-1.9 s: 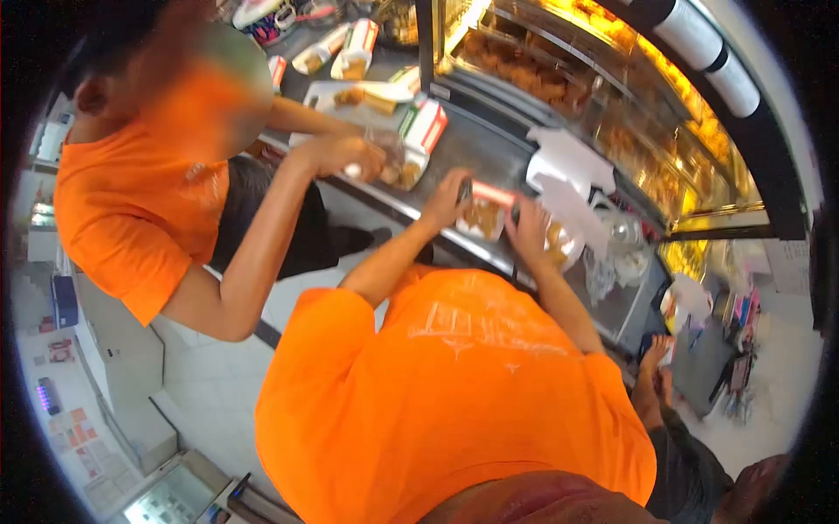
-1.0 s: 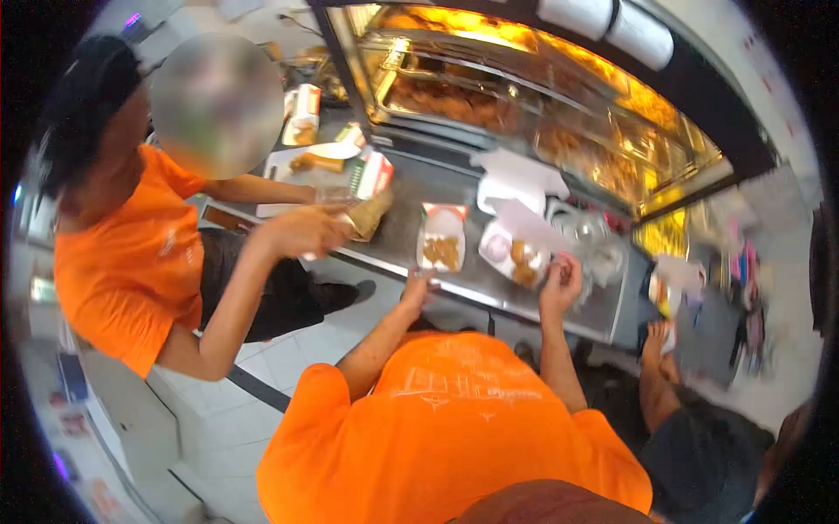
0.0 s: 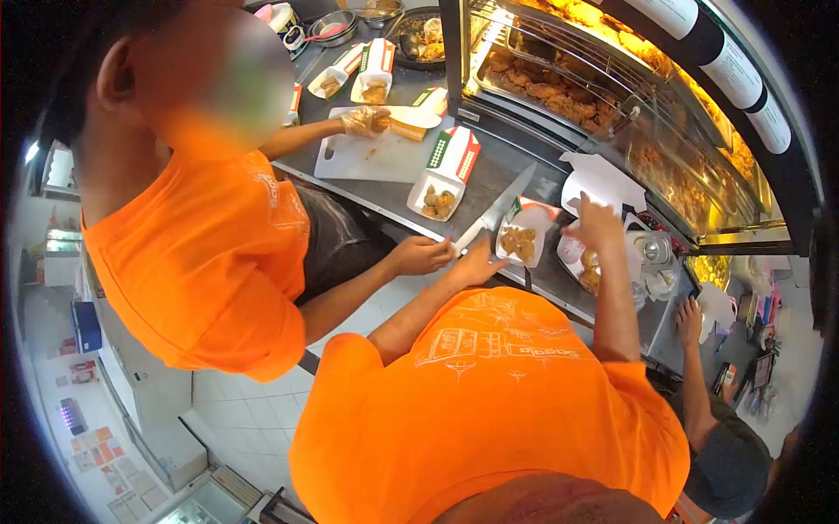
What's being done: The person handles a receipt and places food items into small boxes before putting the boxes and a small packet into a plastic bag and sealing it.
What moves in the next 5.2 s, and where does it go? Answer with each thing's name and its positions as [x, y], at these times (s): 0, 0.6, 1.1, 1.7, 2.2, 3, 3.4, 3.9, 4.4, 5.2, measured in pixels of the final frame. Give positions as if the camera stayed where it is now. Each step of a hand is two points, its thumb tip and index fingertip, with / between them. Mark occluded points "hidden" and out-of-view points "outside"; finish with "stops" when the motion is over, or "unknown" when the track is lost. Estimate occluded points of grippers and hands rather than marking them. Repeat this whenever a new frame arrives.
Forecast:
small white food box with red and green sides: [524, 233] [518, 246] [535, 243] [552, 228] [568, 258] [573, 370] [563, 477] [621, 496] [649, 488] [748, 373]
small white food box with red and green sides: [444, 174] [444, 174] [444, 174] [444, 174] [507, 175] [546, 251] [565, 437] [666, 448] [738, 394] [735, 348]
left hand: [506, 258]/[489, 229] [496, 245]/[513, 242] [521, 264]/[549, 228] [559, 219]/[550, 207] [518, 203]/[507, 177] [516, 262]/[518, 257] [562, 441]/[560, 437] [655, 450]/[652, 448] [726, 407]/[725, 406] [756, 379]/[754, 368]
right hand: [566, 224]/[580, 192] [552, 259]/[547, 241] [544, 250]/[543, 244] [563, 247]/[566, 232] [579, 270]/[584, 259] [583, 385]/[589, 373] [570, 488]/[573, 480] [624, 509]/[626, 500] [652, 496]/[653, 488] [755, 388]/[755, 384]

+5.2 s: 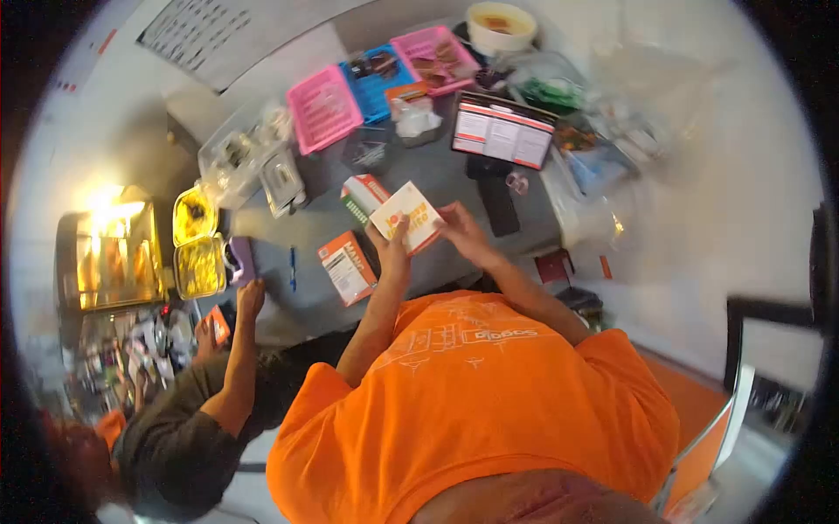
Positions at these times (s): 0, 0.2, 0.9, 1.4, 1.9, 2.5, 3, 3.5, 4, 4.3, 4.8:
small white food box with red and green sides: [408, 219] [368, 235] [332, 326] [363, 215] [530, 351] [584, 391] [561, 397] [542, 377] [343, 282] [323, 262] [319, 265]
small white food box with red and green sides: [366, 200] [366, 200] [366, 200] [366, 200] [366, 200] [366, 200] [366, 200] [366, 200] [366, 200] [366, 200] [384, 216]
left hand: [399, 221]/[380, 214] [363, 234]/[360, 231] [316, 335]/[324, 322] [343, 211]/[362, 195] [539, 355]/[542, 355] [591, 390]/[590, 393] [563, 395]/[568, 402] [543, 378]/[547, 385] [344, 284]/[335, 295] [322, 264]/[303, 282] [373, 204]/[358, 201]
right hand: [436, 225]/[442, 211] [422, 190]/[423, 189] [255, 267]/[257, 265] [522, 304]/[529, 304] [608, 455]/[605, 452] [588, 448]/[585, 445] [569, 424]/[570, 426] [613, 472]/[610, 470] [605, 455]/[609, 447] [596, 433]/[607, 435] [575, 153]/[579, 127]

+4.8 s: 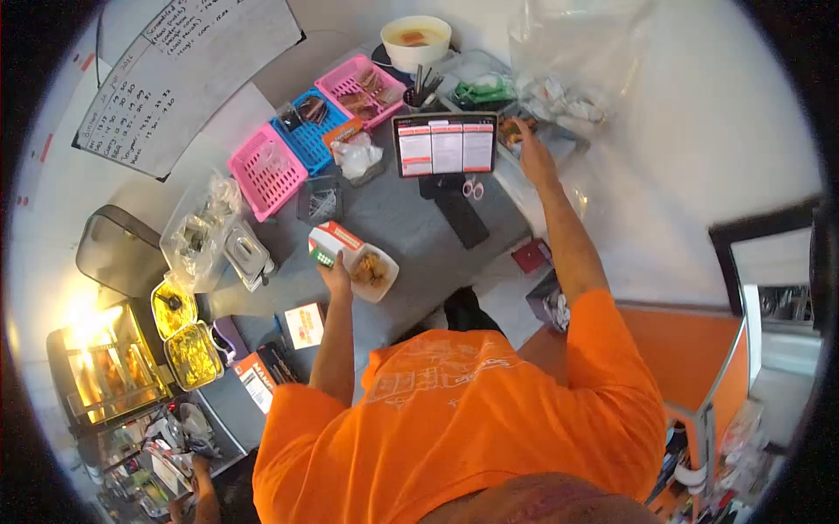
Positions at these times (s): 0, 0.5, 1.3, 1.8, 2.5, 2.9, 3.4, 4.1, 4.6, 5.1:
small white food box with red and green sides: [354, 261] [359, 264] [351, 266] [352, 275] [378, 269] [361, 258] [367, 269] [360, 285] [339, 279] [322, 280]
small orange sauce packet: hidden [506, 134] [370, 297] [370, 297] hidden hidden hidden hidden hidden hidden
left hand: [341, 252]/[325, 253] [344, 260]/[321, 257] [338, 263]/[313, 245] [335, 280]/[312, 258] [384, 282]/[376, 253] [347, 251]/[365, 245] [350, 268]/[367, 258] [384, 288]/[358, 272] [356, 277]/[331, 270] [334, 291]/[311, 277]
right hand: [525, 150]/[522, 123] [509, 129]/[498, 109] [357, 262]/[357, 231] [351, 255]/[342, 224] [393, 276]/[396, 243] [380, 268]/[372, 231] [375, 265]/[360, 240] [376, 259]/[367, 254] [359, 251]/[360, 258] [328, 291]/[350, 288]

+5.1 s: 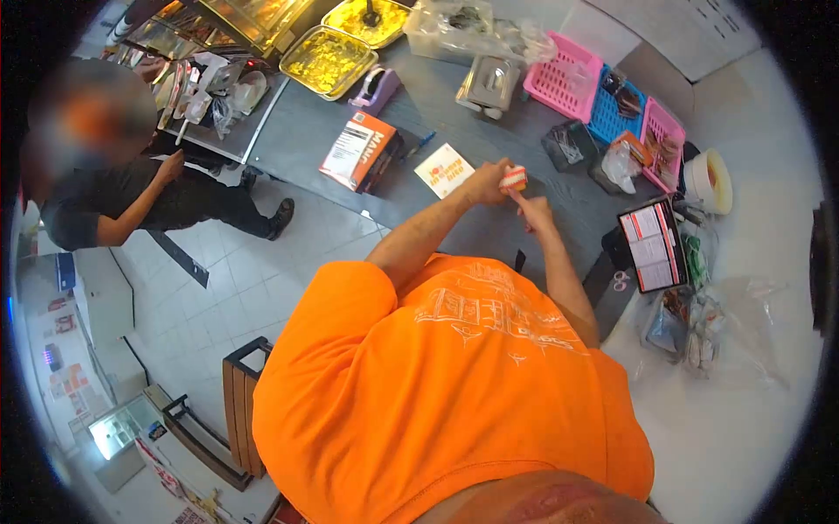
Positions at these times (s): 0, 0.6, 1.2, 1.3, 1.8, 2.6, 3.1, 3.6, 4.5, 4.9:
small white food box with red and green sides: [444, 172] [444, 172] [444, 172] [444, 172] [444, 172] [404, 94] [388, 105] stops
small white food box with red and green sides: [511, 179] [456, 144] [453, 157] [454, 161] [457, 173] [415, 62] [419, 58] [421, 60] [389, 87] [389, 87]
orange and dark blue box stack with receipt: [359, 151] [359, 151] [359, 151] [359, 151] [359, 151] [359, 151] [362, 152] [357, 149] [443, 206] [526, 230]
left hand: [508, 197]/[510, 167] [439, 165]/[441, 130] [436, 177]/[429, 132] [434, 178]/[431, 135] [452, 191]/[420, 158] [337, 113]/[329, 107] [342, 139]/[344, 132] [327, 132]/[346, 136] [438, 189]/[445, 182] [530, 229]/[527, 217]
right hand: [510, 192]/[520, 213] [446, 160]/[457, 180] [438, 154]/[450, 137] [438, 159]/[449, 138] [469, 155]/[474, 150] [423, 79]/[418, 86] [394, 61]/[442, 53] [392, 73]/[399, 50] [453, 206]/[464, 198] [577, 278]/[579, 277]

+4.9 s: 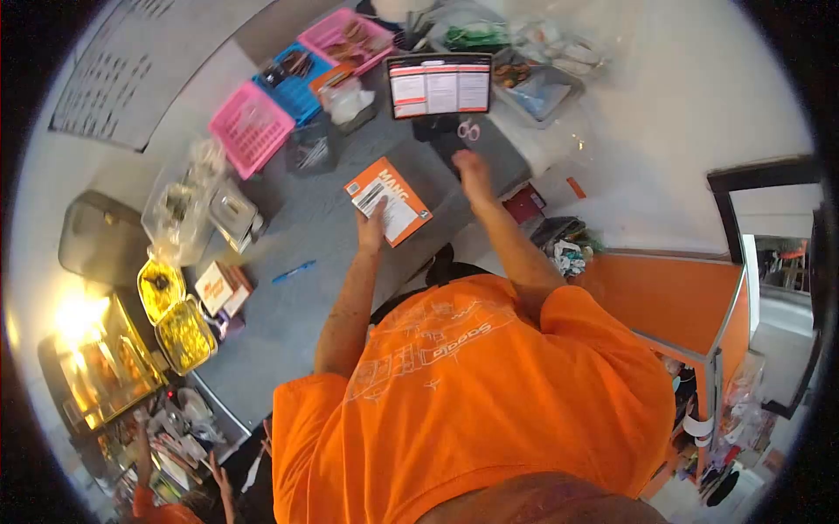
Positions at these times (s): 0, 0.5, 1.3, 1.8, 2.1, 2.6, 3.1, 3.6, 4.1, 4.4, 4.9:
clear plastic bag: [551, 151] [561, 151] [423, 306] [262, 445] [243, 440] [251, 406] [288, 425] [270, 409] [273, 393] [253, 437] [236, 419]
left hand: [385, 201]/[375, 195] [351, 252]/[345, 254] [377, 313]/[377, 302] [243, 470]/[246, 419] [231, 453]/[247, 427] [248, 416]/[248, 409] [292, 395]/[285, 395] [263, 413]/[271, 423] [252, 428]/[254, 428] [261, 430]/[255, 430] [247, 437]/[244, 445]
right hand: [460, 161]/[462, 155] [586, 137]/[588, 144] [474, 165]/[476, 167] [251, 283]/[269, 293] [224, 315]/[246, 317] [227, 309]/[237, 293] [287, 387]/[290, 376] [281, 335]/[290, 325] [293, 289]/[276, 278] [258, 393]/[231, 399] [256, 366]/[237, 361]

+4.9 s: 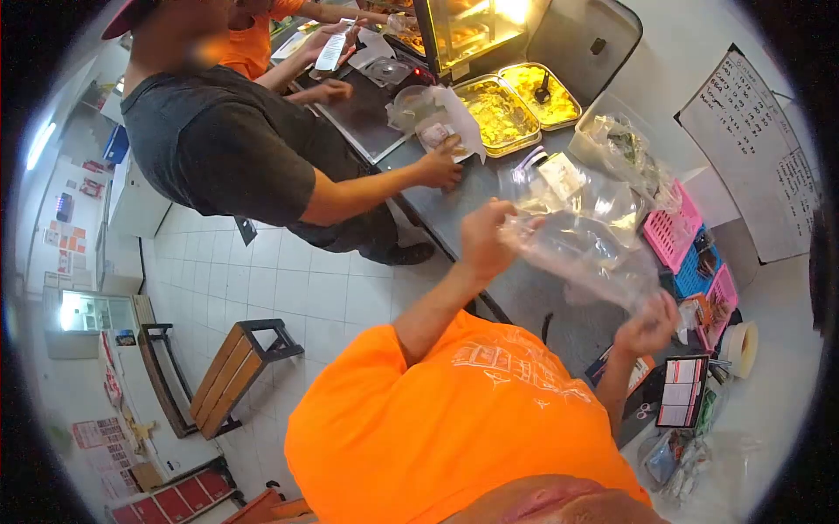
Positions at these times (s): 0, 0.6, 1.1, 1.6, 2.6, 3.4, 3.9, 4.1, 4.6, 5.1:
orange and dark blue box stack with receipt: [629, 371] [629, 371] [629, 371] [629, 371] [629, 371] [629, 371] [627, 372] [633, 372] [600, 319] [583, 309]
clear plastic bag: [583, 242] [463, 287] [539, 279] [595, 317] [575, 327] [569, 300] [576, 293] [576, 293] [555, 288] [564, 303]
left hand: [529, 228]/[511, 216] [458, 304]/[456, 286] [536, 297]/[543, 277] [551, 315]/[561, 310] [539, 310]/[534, 312] [532, 308]/[538, 291] [629, 362]/[620, 355] [636, 357]/[627, 349] [535, 309]/[530, 292] [537, 304]/[531, 305]
right hand: [629, 288]/[640, 274] [546, 195]/[560, 170] [586, 312]/[595, 303] [626, 398]/[627, 390] [597, 341]/[605, 332] [569, 323]/[581, 286] [643, 379]/[630, 374] [641, 383]/[632, 373] [615, 345]/[609, 322] [605, 315]/[628, 315]

